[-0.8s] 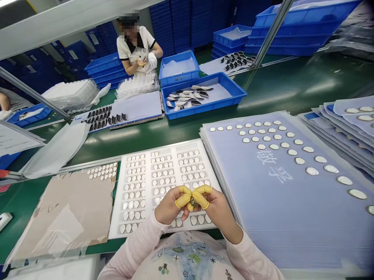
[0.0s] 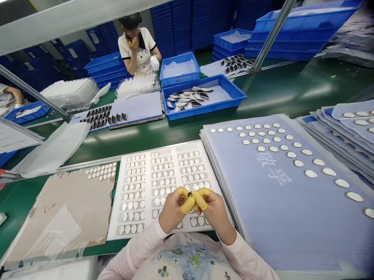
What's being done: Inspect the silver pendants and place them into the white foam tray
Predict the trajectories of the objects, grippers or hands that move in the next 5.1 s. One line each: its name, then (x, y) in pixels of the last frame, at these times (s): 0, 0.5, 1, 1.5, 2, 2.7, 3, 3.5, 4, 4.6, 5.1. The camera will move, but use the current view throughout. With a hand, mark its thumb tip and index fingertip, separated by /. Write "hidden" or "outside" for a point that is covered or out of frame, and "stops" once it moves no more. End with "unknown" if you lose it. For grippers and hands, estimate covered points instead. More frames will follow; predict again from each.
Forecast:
round silver pendant: (191, 195) (183, 189) (163, 156) (159, 154) hidden hidden hidden hidden (166, 153) stops
round silver pendant: (213, 131) (213, 131) (213, 131) (213, 131) (213, 131) (213, 131) (213, 135) (214, 146) (215, 165) (214, 198) (211, 202)
round silver pendant: (221, 130) (221, 130) (221, 130) (221, 130) (221, 130) hidden hidden hidden (225, 167) (221, 199) (217, 204)
left hand: (197, 197)/(189, 201) (175, 185)/(180, 196) (159, 157)/(158, 154) (160, 158)/(159, 154) (160, 156)/(158, 153) (211, 138)/(210, 133) (214, 137)/(213, 132) (215, 132)/(214, 131) (213, 171)/(217, 173) (209, 206)/(214, 204) (215, 212)/(210, 204)
right hand: (188, 195)/(196, 202) (185, 185)/(186, 192) (164, 156)/(167, 156) (160, 155)/(163, 151) (161, 151)/(163, 148) (217, 133)/(219, 130) (215, 133)/(218, 130) (216, 132)/(219, 129) (234, 169)/(233, 175) (232, 207)/(230, 211) (228, 208)/(227, 213)

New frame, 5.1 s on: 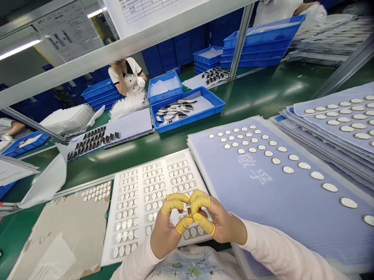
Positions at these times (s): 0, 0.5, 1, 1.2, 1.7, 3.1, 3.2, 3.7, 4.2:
round silver pendant: (186, 209) (187, 211) (186, 209) (183, 212) (181, 208) (173, 208) (173, 209) (173, 207) (173, 203)
left hand: (189, 218)/(184, 211) (188, 215)/(188, 208) (182, 207)/(186, 203) (188, 216)/(187, 211) (182, 213)/(185, 202) (179, 214)/(171, 205) (179, 214)/(170, 206) (179, 214)/(168, 204) (179, 210)/(170, 200)
right hand: (196, 213)/(196, 218) (186, 208)/(191, 214) (190, 214)/(185, 205) (187, 214)/(182, 208) (190, 207)/(182, 198) (192, 221)/(185, 202) (192, 222)/(186, 203) (192, 223)/(186, 204) (191, 219)/(186, 203)

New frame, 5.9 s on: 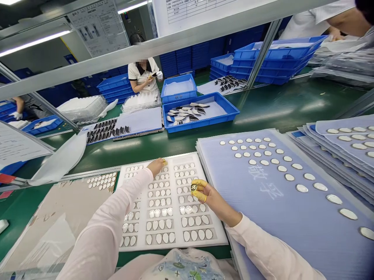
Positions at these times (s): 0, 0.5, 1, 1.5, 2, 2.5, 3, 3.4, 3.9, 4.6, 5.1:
round silver pendant: (193, 187) (193, 187) (198, 193) (198, 210) (199, 209) (197, 208) (198, 206) (194, 204) (179, 165) (176, 161) (176, 162)
left hand: (166, 170)/(167, 165) (165, 168)/(165, 165) (184, 181)/(186, 183) (198, 202)/(194, 212) (192, 201)/(194, 216) (194, 201)/(192, 209) (195, 199)/(194, 208) (193, 198)/(192, 207) (182, 197)/(184, 203) (183, 199)/(185, 204) (178, 199)/(182, 202)
right hand: (192, 192)/(192, 185) (192, 191)/(191, 185) (199, 201)/(194, 188) (196, 216)/(192, 203) (200, 219)/(194, 205) (194, 215)/(195, 204) (195, 197)/(198, 210) (194, 198)/(200, 209) (176, 165)/(179, 168) (175, 162)/(177, 159) (175, 162)/(177, 160)

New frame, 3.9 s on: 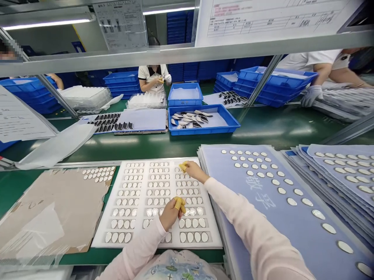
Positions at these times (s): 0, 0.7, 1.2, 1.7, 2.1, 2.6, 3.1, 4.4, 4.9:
round silver pendant: (237, 165) (237, 165) (237, 165) (237, 165) (237, 165) hidden hidden (213, 220) (210, 222)
round silver pendant: (250, 173) (250, 173) (250, 173) (250, 173) hidden hidden hidden (215, 221) (213, 223)
left hand: (183, 197)/(183, 204) (183, 200)/(183, 205) (179, 199)/(181, 203) (198, 212)/(203, 216) (234, 173)/(239, 175) (241, 171)/(239, 167) (237, 168)/(239, 171) (215, 230)/(216, 224) (212, 230)/(210, 214)
right hand: (179, 166)/(181, 170) (176, 163)/(178, 161) (177, 164)/(179, 161) (245, 173)/(248, 173) (246, 175)/(249, 175) (246, 175)/(248, 176) (247, 174)/(247, 176) (214, 227)/(217, 231) (213, 226)/(215, 231)

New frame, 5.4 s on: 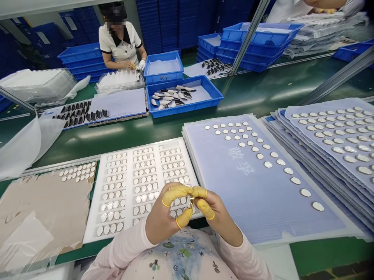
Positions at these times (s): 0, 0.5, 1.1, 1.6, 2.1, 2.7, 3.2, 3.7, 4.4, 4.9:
round silver pendant: (191, 201) (191, 206) (191, 207) (191, 209) (192, 210) (192, 206) (190, 206) (188, 204) stops
round silver pendant: (193, 201) (194, 205) (193, 207) (193, 210) (194, 210) (194, 207) (192, 207) (190, 205) (201, 209) (201, 213)
left hand: (190, 207)/(190, 193) (189, 208)/(195, 199) (193, 214)/(193, 200) (191, 214)/(192, 202) (189, 210)/(195, 201) (183, 201)/(192, 195) (183, 205)/(187, 199) (186, 211)/(186, 199) (179, 216)/(185, 202) (180, 213)/(185, 199)
right hand: (196, 199)/(193, 207) (189, 205)/(189, 203) (190, 208)/(188, 197) (193, 207)/(189, 204) (198, 205)/(190, 197) (192, 214)/(190, 200) (189, 213)/(186, 199) (187, 215)/(185, 200) (202, 223)/(195, 200) (201, 225)/(191, 202)

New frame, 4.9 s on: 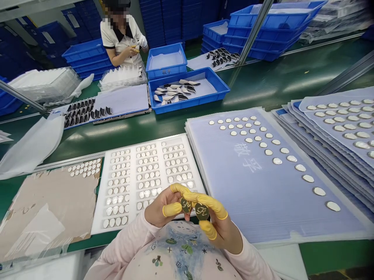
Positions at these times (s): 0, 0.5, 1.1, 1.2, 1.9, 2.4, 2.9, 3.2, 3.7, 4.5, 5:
round silver pendant: (186, 205) (183, 199) (183, 199) (184, 198) (169, 147) (168, 145) stops
round silver pendant: (202, 211) (203, 211) (204, 212) (202, 213) (213, 207) (211, 209) (205, 201) (194, 202) (193, 199) (187, 195) (190, 198)
left hand: (181, 210)/(187, 196) (181, 210)/(183, 193) (181, 207)/(185, 192) (182, 206)/(185, 191) (172, 147)/(171, 144) (174, 142)/(171, 139) (192, 184)/(193, 189) (190, 198)/(189, 206) (187, 197)/(187, 202) (186, 182)/(184, 200) (186, 190)/(186, 200)

